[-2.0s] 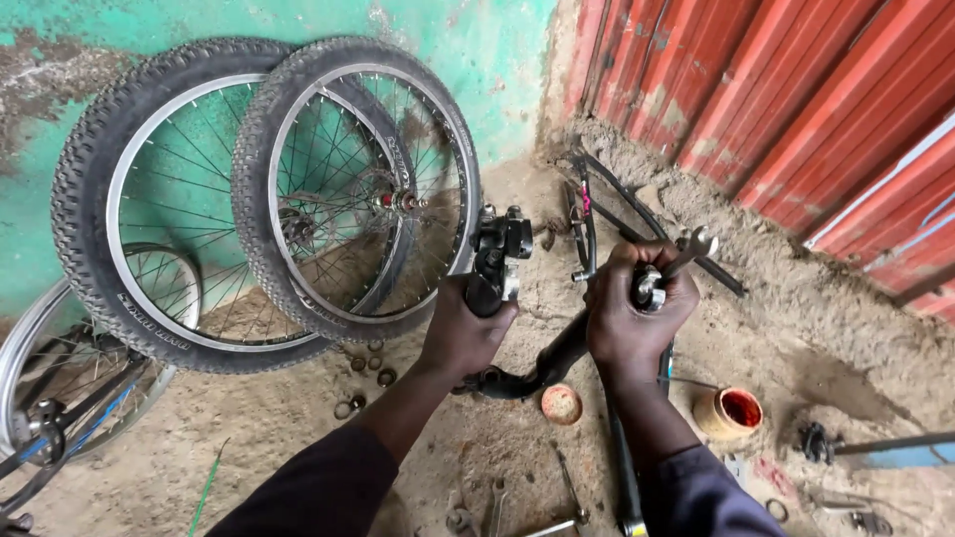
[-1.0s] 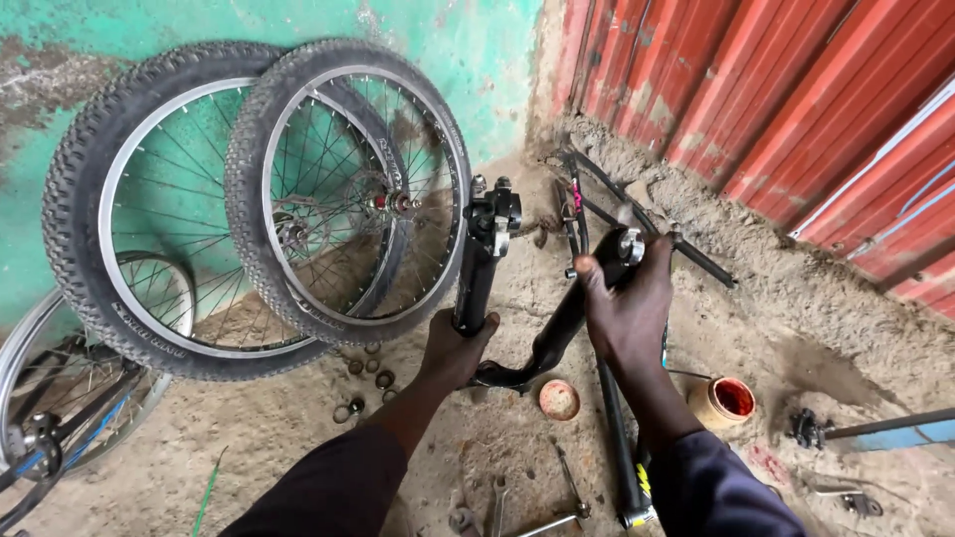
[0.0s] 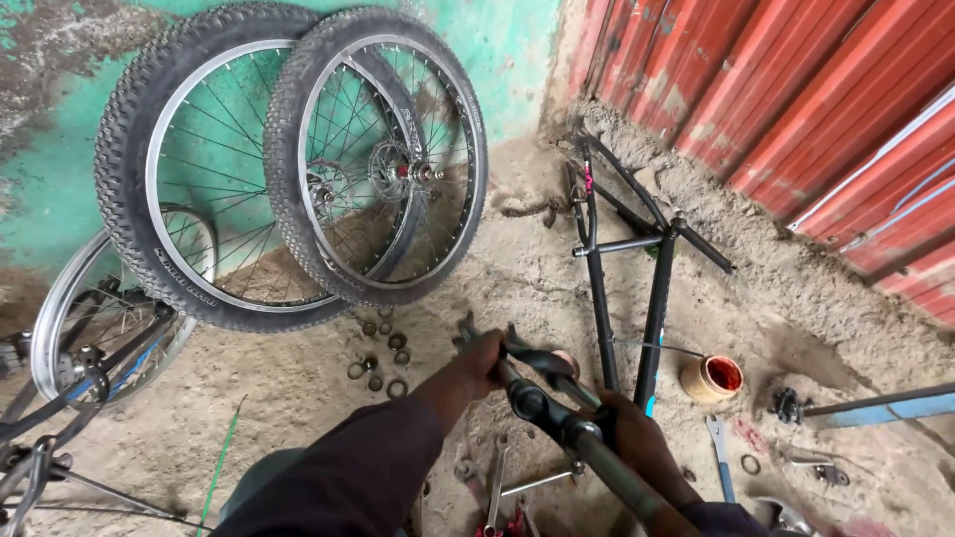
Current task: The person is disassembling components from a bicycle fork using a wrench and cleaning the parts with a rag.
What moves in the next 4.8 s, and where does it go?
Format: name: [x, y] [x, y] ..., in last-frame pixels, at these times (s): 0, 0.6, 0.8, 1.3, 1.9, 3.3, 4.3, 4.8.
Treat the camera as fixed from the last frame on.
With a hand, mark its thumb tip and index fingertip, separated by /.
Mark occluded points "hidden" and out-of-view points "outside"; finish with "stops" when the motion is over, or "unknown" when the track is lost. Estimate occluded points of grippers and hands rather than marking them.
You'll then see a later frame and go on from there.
black bicycle suspension fork: [540, 400] [549, 424] [538, 427] [507, 404] [528, 382] [530, 305] [518, 287] [530, 280]
left hand: [506, 337]/[516, 347] [534, 362]/[533, 358] [531, 354]/[524, 399] [486, 333]/[489, 348] [518, 320]/[504, 341] [527, 308]/[528, 294] [511, 288]/[508, 254] [527, 276]/[514, 247]
right hand: [594, 413]/[586, 409] [577, 387]/[572, 426] [556, 395]/[551, 410] [547, 378]/[530, 404] [545, 371]/[545, 356] [536, 325]/[541, 305] [532, 323]/[535, 292] [558, 305]/[558, 269]

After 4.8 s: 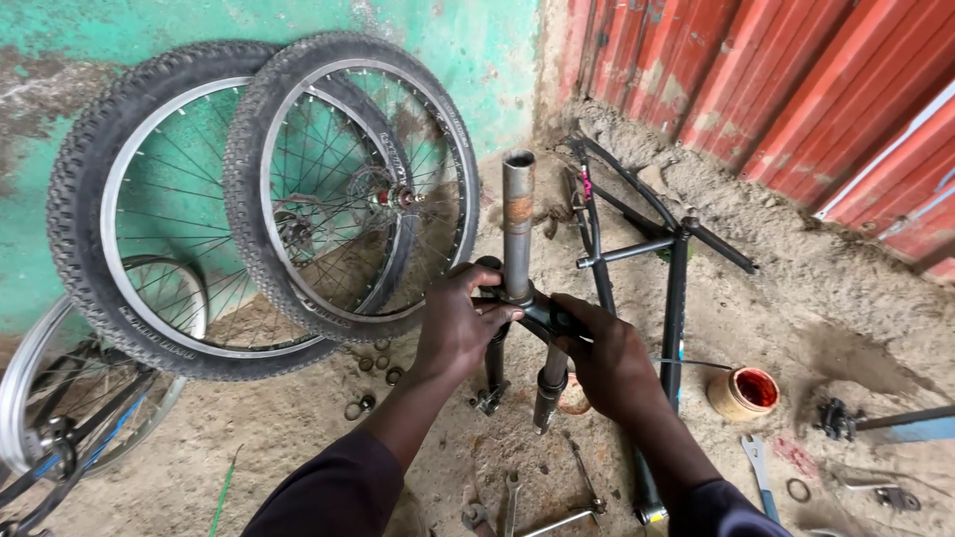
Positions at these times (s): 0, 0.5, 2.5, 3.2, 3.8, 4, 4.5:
black bicycle suspension fork: [525, 313] [542, 311] [494, 305] [503, 308] [509, 305] [520, 297] [537, 302]
red rag: hidden hidden hidden [517, 375] [528, 393] [525, 371] [535, 373]
left hand: [522, 309]/[506, 277] [549, 320]/[523, 305] [512, 331]/[515, 305] [532, 341]/[541, 313] [514, 301]/[545, 307] [533, 297]/[541, 294] [535, 303]/[529, 308]
right hand: [557, 342]/[555, 301] [574, 333]/[562, 290] unknown

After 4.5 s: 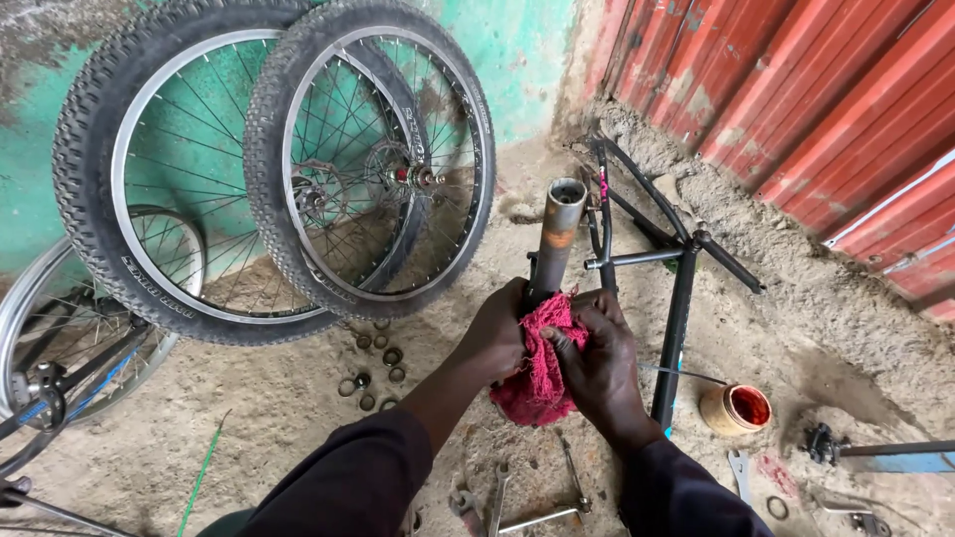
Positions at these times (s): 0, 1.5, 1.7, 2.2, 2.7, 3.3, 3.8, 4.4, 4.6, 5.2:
black bicycle suspension fork: [543, 295] [537, 330] [548, 345] [582, 373] [580, 373] [563, 340] [558, 331] [554, 334] [554, 328] [561, 308]
red rag: [539, 365] [639, 354] [592, 364] [610, 411] [608, 414] [587, 392] [601, 371] [621, 400] [643, 390] [552, 449]
left hand: [541, 296]/[534, 300] [551, 357]/[546, 323] [547, 378]/[548, 352] [558, 333]/[564, 366] [568, 400]/[562, 386] [557, 326]/[557, 326] [543, 321]/[554, 309] [541, 312]/[549, 309] [535, 304]/[550, 301] [572, 317]/[558, 302]
right hand: [531, 328]/[555, 333] [631, 312]/[633, 294] [572, 376]/[575, 301] [595, 420]/[570, 362] [606, 422]/[588, 352] [551, 372]/[590, 353] [573, 358]/[587, 337] [594, 381]/[596, 368] [637, 332]/[630, 343] [595, 428]/[583, 446]

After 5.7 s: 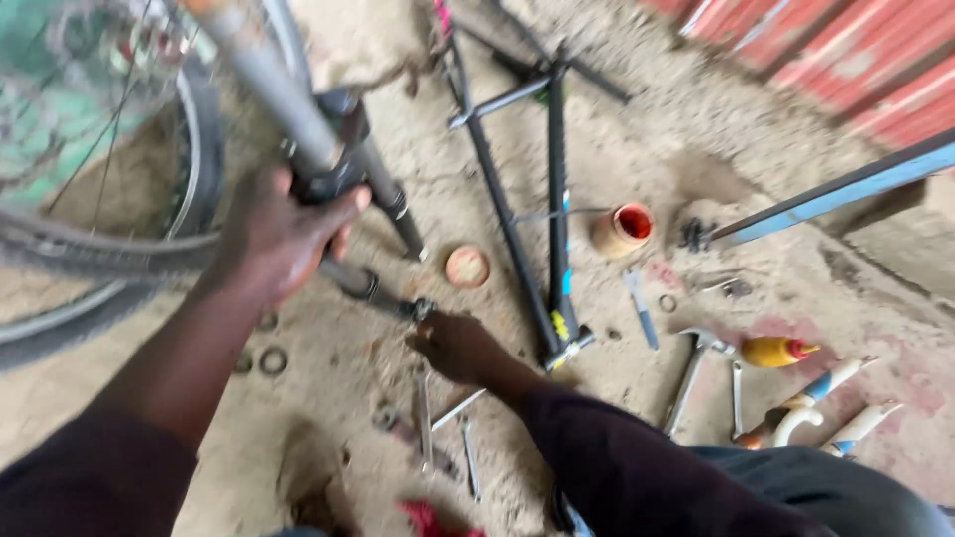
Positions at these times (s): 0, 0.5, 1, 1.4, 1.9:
black bicycle suspension fork: [336, 172] [320, 233] [332, 174] [379, 165] [429, 160]
red rag: [436, 522] outside hidden hidden hidden
small dark metal ring: hidden hidden [472, 182] [493, 155] hidden
left hand: [357, 202]/[344, 195] [322, 202]/[319, 201] [352, 194]/[344, 187] [391, 215]/[414, 204] [434, 187]/[426, 213]
right hand: [413, 344]/[428, 340] [418, 530]/[417, 506] [455, 192]/[459, 192] [477, 138]/[465, 128] [542, 194]/[512, 187]

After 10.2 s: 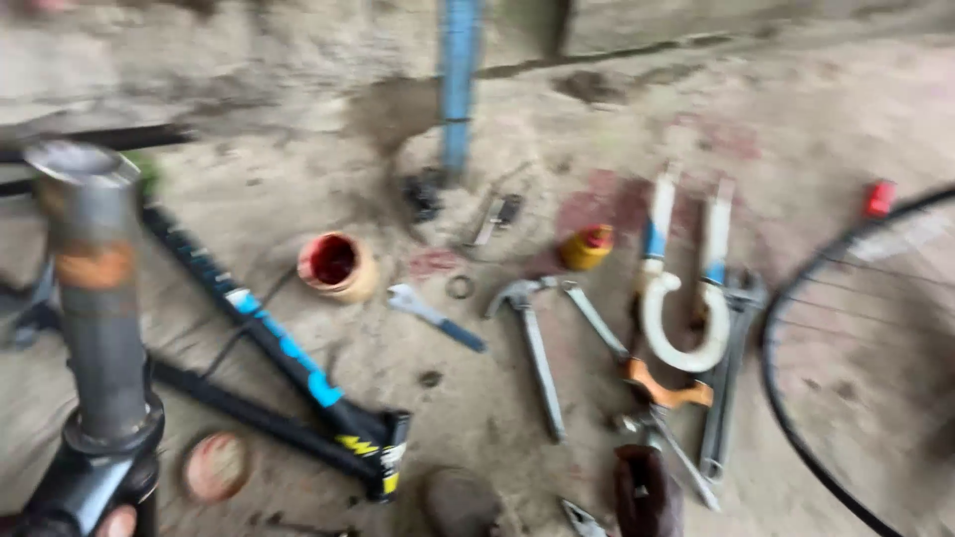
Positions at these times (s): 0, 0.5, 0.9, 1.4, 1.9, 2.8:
right hand: [625, 475]/[626, 462] [527, 434]/[519, 423] [365, 445]/[359, 447] outside outside outside

